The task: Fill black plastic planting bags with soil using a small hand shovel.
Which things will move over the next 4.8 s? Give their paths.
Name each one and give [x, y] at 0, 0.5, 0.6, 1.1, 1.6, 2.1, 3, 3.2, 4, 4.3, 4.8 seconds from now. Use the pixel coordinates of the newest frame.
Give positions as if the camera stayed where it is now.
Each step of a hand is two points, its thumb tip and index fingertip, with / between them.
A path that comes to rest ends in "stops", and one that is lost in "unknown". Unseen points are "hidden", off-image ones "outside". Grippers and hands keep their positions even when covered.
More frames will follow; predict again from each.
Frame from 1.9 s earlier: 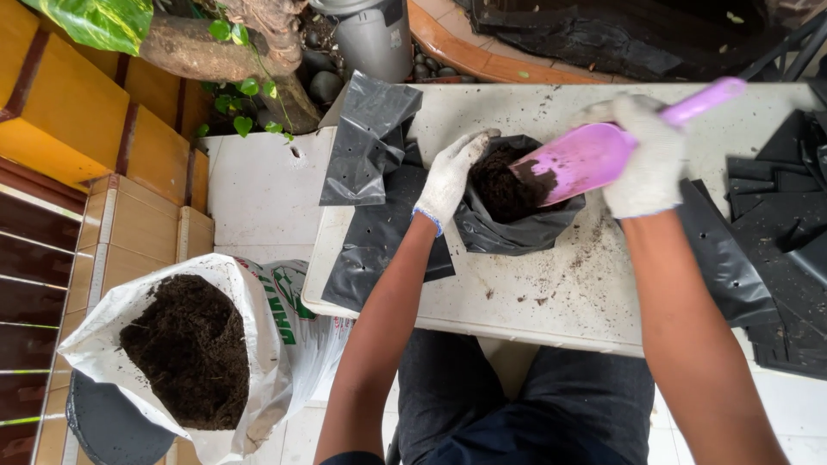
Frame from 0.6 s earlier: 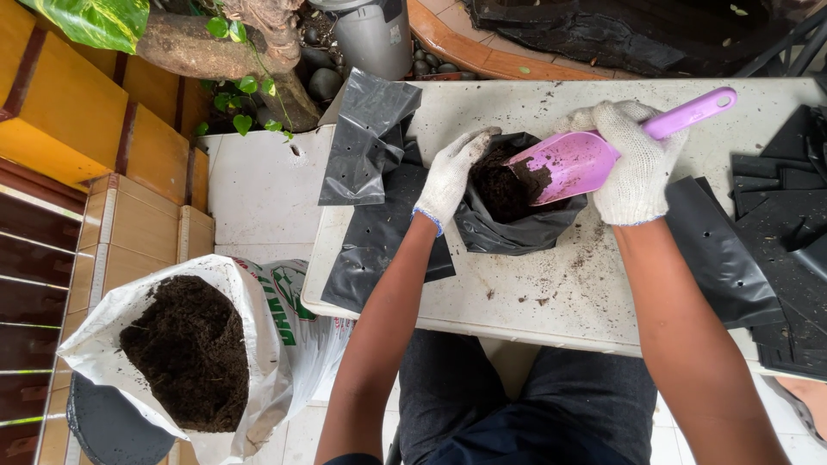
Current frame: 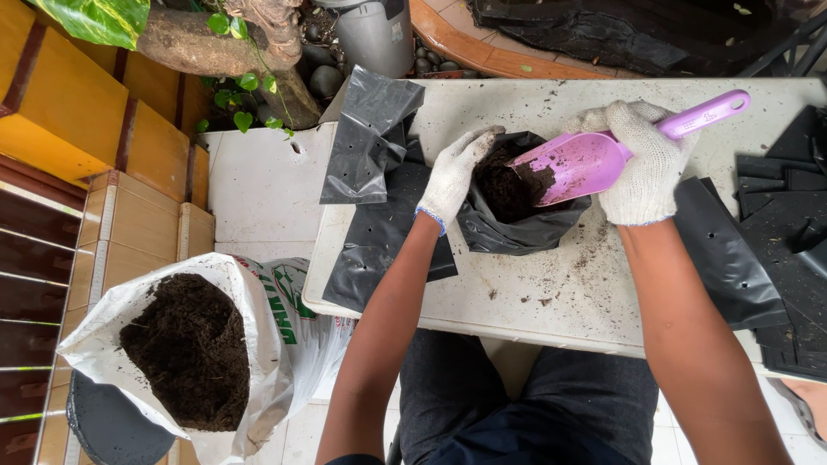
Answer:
pink plastic hand shovel: [601, 156] [601, 158] [599, 155] [627, 143] [595, 171] [623, 158] [625, 151] [596, 165] [598, 166] [584, 174] [585, 170]
right hand: [612, 113]/[616, 123] [611, 111]/[621, 126] [616, 112]/[624, 125] [649, 99]/[662, 114] [583, 137]/[568, 148] [638, 110]/[648, 123] [644, 103]/[645, 123] [596, 125]/[591, 133] [625, 131]/[617, 141] [603, 134]/[599, 147] [577, 139]/[572, 141]

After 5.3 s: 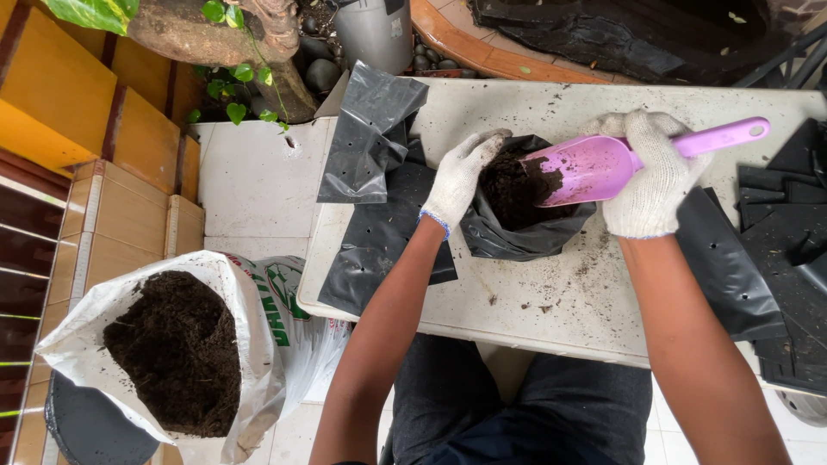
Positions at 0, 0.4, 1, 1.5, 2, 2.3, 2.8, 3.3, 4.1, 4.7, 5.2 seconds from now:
pink plastic hand shovel: [618, 163] [617, 158] [614, 152] [611, 155] [623, 154] [641, 151] [643, 163] [641, 158] [639, 166] [637, 179] [621, 174]
right hand: [631, 119]/[646, 134] [634, 114]/[650, 128] [632, 110]/[647, 136] [630, 105]/[636, 115] [637, 104]/[643, 110] [655, 88]/[669, 90] [655, 114]/[663, 113] [655, 118]/[685, 140] [668, 129]/[672, 144] [656, 134]/[643, 143] [613, 142]/[611, 139]

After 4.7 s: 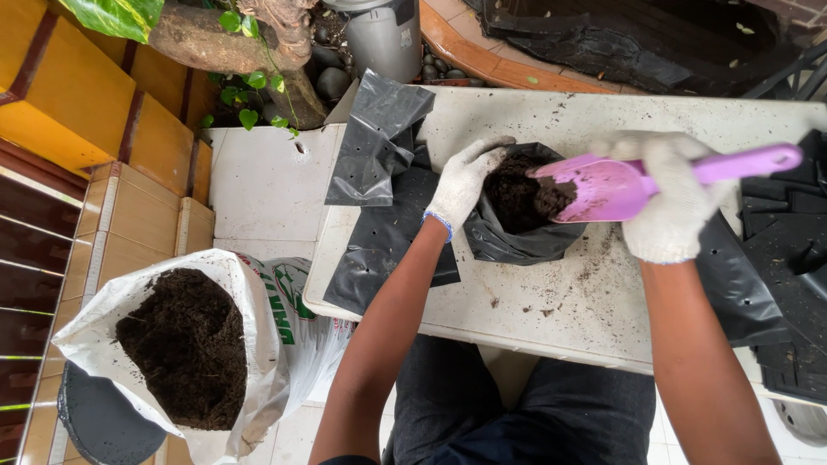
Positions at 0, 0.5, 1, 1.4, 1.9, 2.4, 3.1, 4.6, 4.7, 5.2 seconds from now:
pink plastic hand shovel: [633, 183] [618, 179] [615, 181] [613, 183] [610, 187] [595, 183] [597, 192] [546, 120] [534, 114] [503, 97]
left hand: [501, 153]/[515, 142] [499, 149]/[514, 141] [493, 146]/[507, 146] [489, 143]/[501, 157] [484, 142]/[493, 159] [479, 137]/[479, 167] [475, 147]/[484, 151] [470, 146]/[478, 141] [469, 148]/[477, 141] [473, 130]/[481, 137]
right hand: [651, 140]/[639, 148] [610, 148]/[608, 145] [607, 153]/[609, 146] [608, 156]/[616, 148] [602, 160]/[603, 155] [570, 166]/[565, 161] [571, 174]/[562, 162] [509, 113]/[516, 126] [497, 113]/[513, 133] [475, 79]/[464, 100]

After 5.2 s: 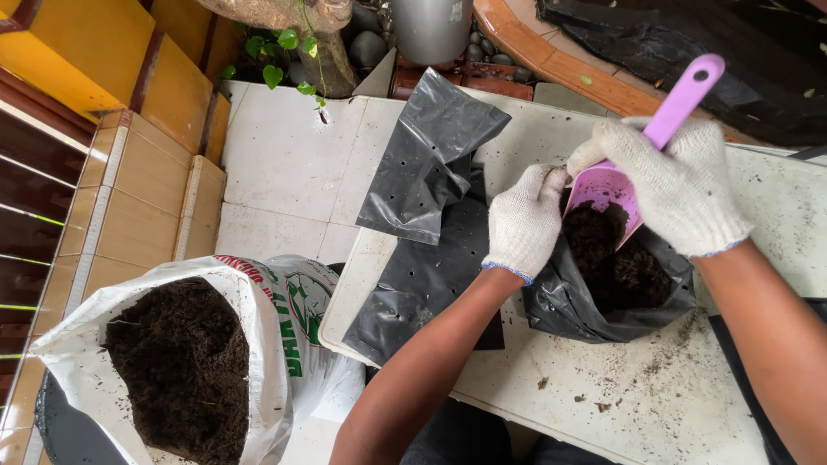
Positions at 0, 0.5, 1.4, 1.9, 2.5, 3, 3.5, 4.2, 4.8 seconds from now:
pink plastic hand shovel: [629, 165] [661, 169] [691, 300] [666, 277] [693, 229] [730, 239] [688, 232] [699, 245] [714, 253]
left hand: [558, 177]/[564, 184] [560, 184]/[574, 172] [580, 189]/[593, 176] [568, 224]/[583, 181] [550, 211]/[602, 152] [559, 221]/[610, 173] [559, 226]/[608, 168] [566, 210]/[604, 167] [598, 191]/[622, 181]
right hand: [595, 133]/[572, 156] [629, 126]/[606, 155] [656, 280]/[626, 275] [615, 248]/[592, 250] [682, 181]/[666, 202] [714, 201]/[700, 204] [641, 213]/[616, 228] [657, 237]/[649, 257] [642, 256]/[632, 270]

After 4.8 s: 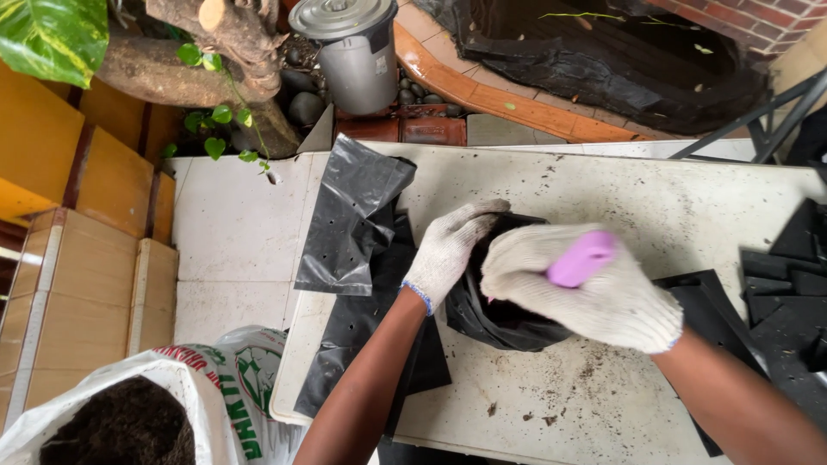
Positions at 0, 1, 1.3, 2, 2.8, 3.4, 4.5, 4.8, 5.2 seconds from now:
pink plastic hand shovel: [545, 271] [585, 275] [561, 276] [578, 252] [564, 279] [555, 264] [560, 257] stops
left hand: [488, 222]/[508, 209] [479, 237]/[505, 208] [482, 232]/[503, 208] [481, 215]/[500, 204] [493, 224]/[507, 213] [489, 218]/[510, 215] [489, 218]/[509, 215] [494, 210]/[503, 202] [493, 206]/[501, 201]
right hand: [493, 284]/[491, 296] [601, 259]/[571, 291] [559, 269]/[544, 286] [626, 165]/[599, 213] [578, 257]/[559, 281] [548, 251]/[529, 264] [573, 244]/[571, 279] unknown

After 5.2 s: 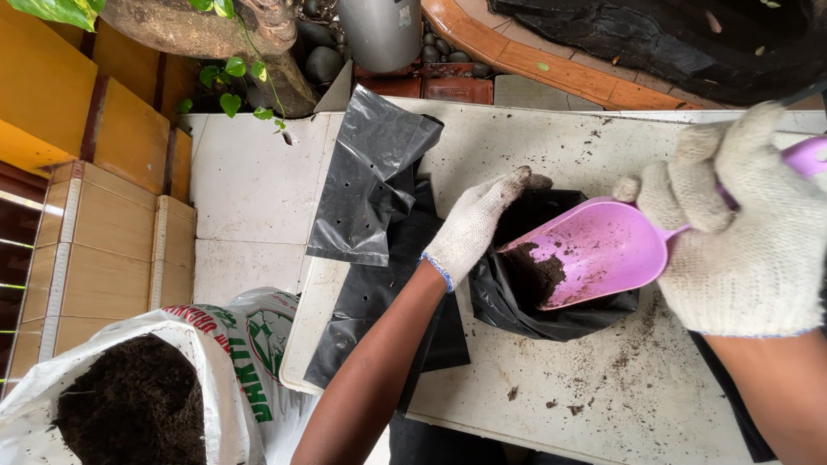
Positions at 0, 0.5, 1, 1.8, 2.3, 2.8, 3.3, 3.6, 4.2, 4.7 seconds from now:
pink plastic hand shovel: [628, 241] [628, 243] [612, 249] [618, 221] [625, 238] [606, 207] [612, 223] [611, 227] [615, 242] [653, 233]
left hand: [535, 173]/[541, 168] [522, 184]/[550, 185] [528, 185]/[553, 186] [502, 240]/[554, 182] [487, 236]/[539, 171] [490, 245]/[537, 176] [491, 245]/[544, 179] [493, 238]/[530, 175] [489, 235]/[525, 177] [522, 249]/[537, 265]

